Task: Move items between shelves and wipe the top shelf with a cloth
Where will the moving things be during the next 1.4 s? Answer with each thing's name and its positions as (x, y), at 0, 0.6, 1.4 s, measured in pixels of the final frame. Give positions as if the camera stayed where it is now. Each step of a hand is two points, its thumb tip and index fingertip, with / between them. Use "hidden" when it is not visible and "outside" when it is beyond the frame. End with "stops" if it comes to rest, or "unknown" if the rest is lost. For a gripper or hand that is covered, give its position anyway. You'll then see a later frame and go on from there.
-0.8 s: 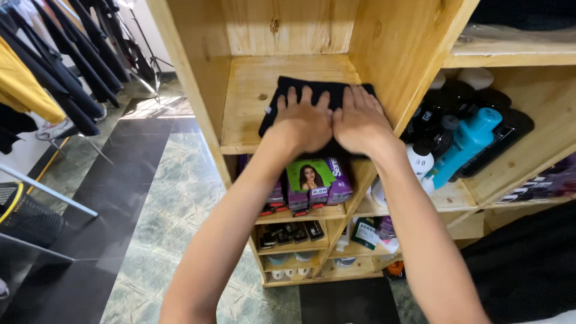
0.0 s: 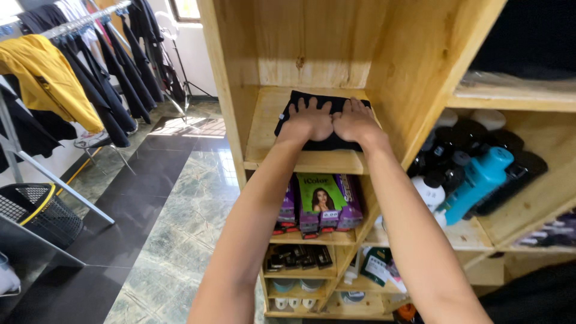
black folded cloth: (326, 118) (293, 112) (291, 165)
left hand: (337, 115)/(331, 106) (300, 109)/(292, 100) (297, 161)/(292, 150)
right hand: (334, 114)/(347, 102) (300, 103)/(307, 92) (309, 172)/(312, 139)

